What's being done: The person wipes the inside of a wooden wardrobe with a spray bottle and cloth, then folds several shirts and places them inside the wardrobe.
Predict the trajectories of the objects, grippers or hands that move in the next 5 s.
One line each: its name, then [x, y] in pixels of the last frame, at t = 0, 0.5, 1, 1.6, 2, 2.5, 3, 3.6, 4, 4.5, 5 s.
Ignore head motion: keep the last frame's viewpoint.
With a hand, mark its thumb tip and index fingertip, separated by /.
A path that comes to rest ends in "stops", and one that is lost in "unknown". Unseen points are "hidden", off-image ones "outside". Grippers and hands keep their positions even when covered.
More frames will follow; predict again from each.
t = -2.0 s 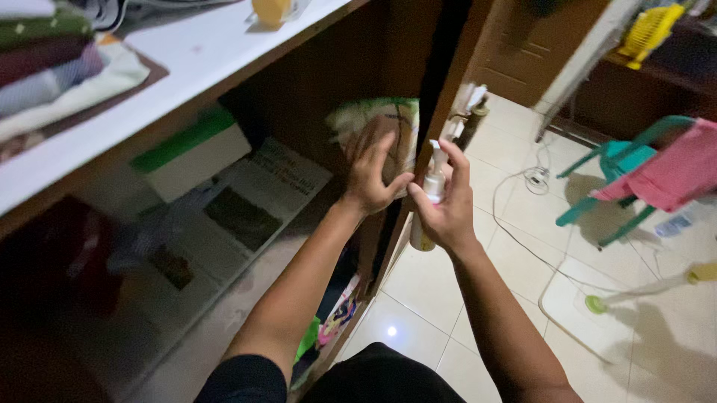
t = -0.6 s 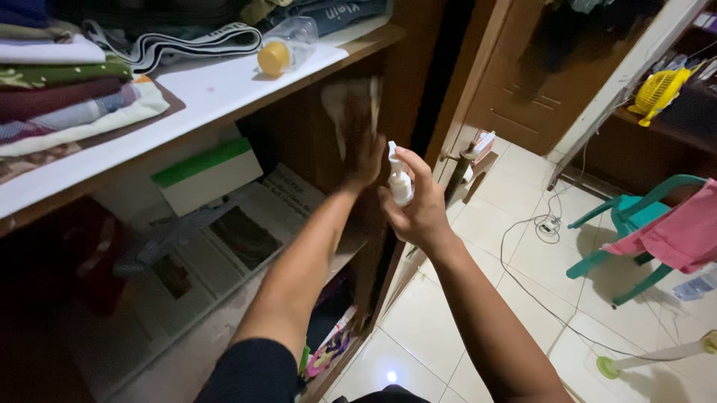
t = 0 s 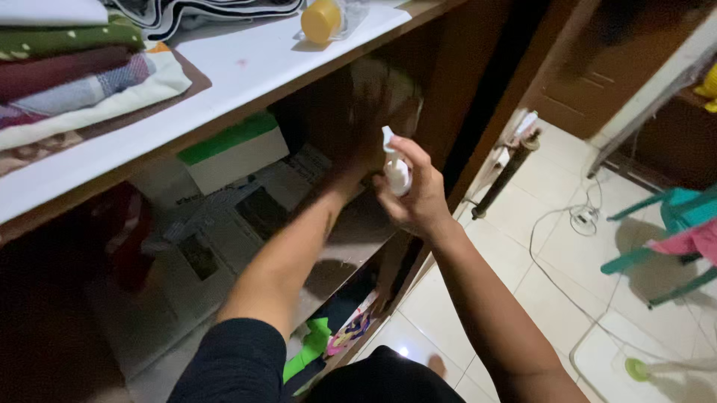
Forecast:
white checkered cloth: [387, 95] [371, 109] [353, 100] [368, 127] [401, 162] [367, 87] [345, 88] [385, 258] [366, 253] [362, 247] [291, 269]
white pump spray bottle: [397, 171] [416, 145] [422, 145] [420, 187] [417, 203] [438, 168] [429, 169] [423, 230] [413, 259] [422, 255] [432, 250]
left hand: [400, 142]/[388, 112] [394, 130]/[380, 105] [383, 124]/[372, 102] [386, 153]/[383, 135] [435, 206]/[441, 188] [395, 115]/[397, 100] [386, 116]/[391, 109] [363, 270]/[361, 268] [357, 285]/[376, 255] [377, 286]/[373, 240] [303, 276]/[306, 276]
right hand: [375, 177]/[396, 140] [397, 153]/[413, 109] [403, 153]/[421, 109] [403, 186]/[425, 147] [400, 204]/[422, 170] [418, 169]/[447, 127] [410, 176]/[428, 134] [408, 229]/[425, 197] [398, 259]/[415, 228] [407, 258]/[415, 221] [416, 250]/[422, 211]

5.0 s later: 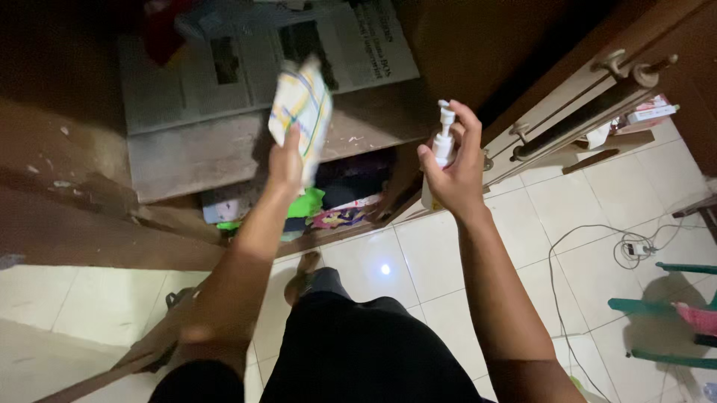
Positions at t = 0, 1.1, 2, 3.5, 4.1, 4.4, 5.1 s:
white checkered cloth: [300, 114] hidden outside outside outside outside [390, 117]
white pump spray bottle: [440, 154] [453, 62] [610, 74] outside [495, 95] [467, 80] [437, 144]
left hand: [308, 126]/[313, 132] outside [622, 2]/outside [477, 59]/[473, 22] [462, 40]/[453, 22] [472, 37]/[473, 3] [403, 166]/[413, 148]
right hand: [424, 147]/[454, 104] [429, 65]/[476, 10] [569, 45]/outside outside [471, 91]/[535, 33] [450, 82]/[498, 20] [420, 138]/[458, 95]

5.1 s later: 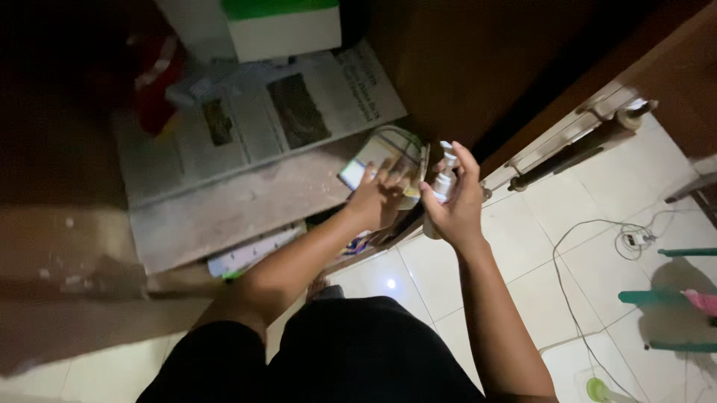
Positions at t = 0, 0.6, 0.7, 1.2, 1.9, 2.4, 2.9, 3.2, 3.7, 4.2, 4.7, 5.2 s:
white checkered cloth: [387, 160] [373, 163] [361, 166] [251, 202] [218, 237] [353, 170] [183, 247] [185, 232] [194, 232] [194, 232] [309, 186] [292, 186]
white pump spray bottle: [440, 190] [417, 233] [403, 231] [377, 212] [403, 193] [406, 205] [320, 227] [282, 238] [280, 224] [286, 220] [401, 197] [356, 203]
left hand: [405, 205]/[412, 184] [404, 196]/[402, 161] [393, 196]/[384, 163] [314, 220]/[277, 183] [262, 217]/[230, 205] [392, 191]/[369, 163] [224, 234]/[198, 215] [234, 220]/[203, 197] [296, 251]/[263, 223] [250, 231]/[235, 222] [349, 198]/[328, 169] [328, 199]/[322, 166]
right hand: [422, 184]/[455, 144] [397, 233]/[416, 190] [385, 233]/[400, 188] [363, 217]/[368, 176] [389, 205]/[377, 157] [393, 190]/[384, 147] [305, 222]/[299, 178] [262, 227]/[258, 195] [269, 216]/[270, 178] [285, 226]/[269, 175] [396, 200]/[401, 155] [348, 204]/[345, 169]

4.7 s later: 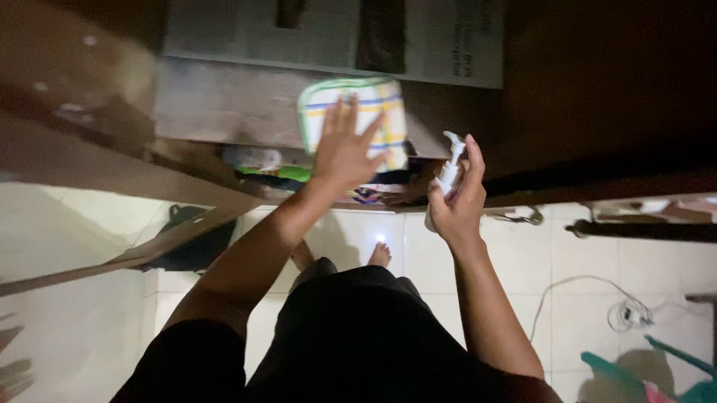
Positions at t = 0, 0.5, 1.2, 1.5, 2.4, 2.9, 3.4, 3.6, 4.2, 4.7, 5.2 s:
white checkered cloth: [354, 121] [336, 113] [223, 105] [238, 101] [348, 97] [396, 103] [201, 117] [269, 122] [239, 116] [345, 121] [237, 124]
white pump spray bottle: [446, 181] [396, 167] [277, 116] [320, 125] [447, 173] [463, 176] [371, 175] [314, 174] [244, 155] [262, 151] [431, 164]
left hand: [389, 154]/[381, 112] [366, 145]/[377, 105] [271, 132]/[264, 90] [282, 149]/[279, 93] [387, 127]/[383, 87] [425, 132]/[429, 102] [257, 113]/[234, 83] [306, 128]/[283, 95] [295, 147]/[286, 103] [364, 155]/[357, 117] [304, 168]/[279, 104]
right hand: [438, 182]/[472, 137] [387, 164]/[404, 124] [262, 118]/[257, 53] [304, 122]/[316, 62] [430, 168]/[462, 119] [444, 175]/[472, 123] [355, 183]/[356, 126] [297, 180]/[286, 118] [231, 163]/[209, 96] [247, 157]/[231, 88] [417, 158]/[440, 109]

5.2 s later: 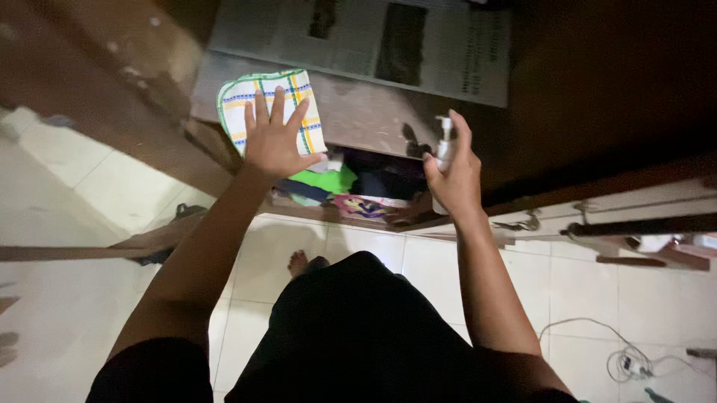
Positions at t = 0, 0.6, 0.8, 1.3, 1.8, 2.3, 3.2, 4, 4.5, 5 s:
white checkered cloth: [270, 112] [433, 138] [437, 134] [634, 66] [593, 85] [445, 126] [267, 104] [306, 100] [434, 139] [335, 109]
white pump spray bottle: [441, 162] [506, 195] [512, 197] [541, 198] [534, 199] [519, 193] [420, 169] [388, 164] [454, 182] [406, 173]
left hand: [323, 160]/[308, 101] [417, 164]/[451, 159] [425, 148]/[447, 145] [630, 114]/[655, 54] [558, 119]/[567, 118] [440, 160]/[433, 157] [310, 154]/[299, 116] [345, 145]/[338, 101] [446, 183]/[452, 155] [364, 155]/[365, 123]
right hand: [429, 157]/[453, 112] [486, 187]/[527, 149] [491, 188]/[538, 150] [522, 187]/[600, 154] [515, 186]/[592, 153] [498, 186]/[557, 148] [402, 170]/[427, 117] [372, 168]/[388, 115] [435, 184]/[459, 133] [389, 181]/[397, 124]

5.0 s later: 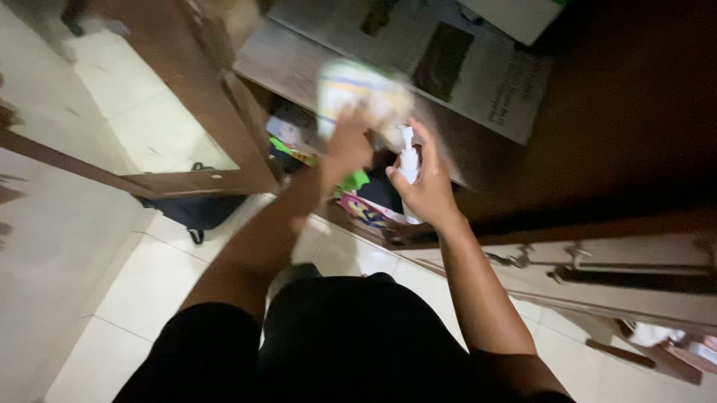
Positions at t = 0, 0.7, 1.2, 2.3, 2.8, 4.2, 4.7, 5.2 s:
white checkered cloth: [363, 101] [282, 50] [380, 96] [324, 73] [328, 67] [401, 111] [309, 61] [436, 108]
white pump spray bottle: [409, 168] [334, 105] [418, 173] [370, 106] [359, 97] [426, 140] [381, 104] [470, 171]
left hand: [377, 150]/[387, 122] [311, 94]/[308, 52] [388, 144]/[404, 117] [332, 129]/[342, 95] [340, 117]/[357, 85] [399, 164]/[421, 137] [340, 105]/[339, 61] [438, 158]/[458, 123]
right hand: [391, 172]/[413, 120] [320, 105]/[344, 58] [407, 163]/[452, 134] [350, 106]/[369, 50] [343, 98]/[365, 45] [410, 139]/[441, 94] [365, 103]/[392, 55] [456, 162]/[500, 137]

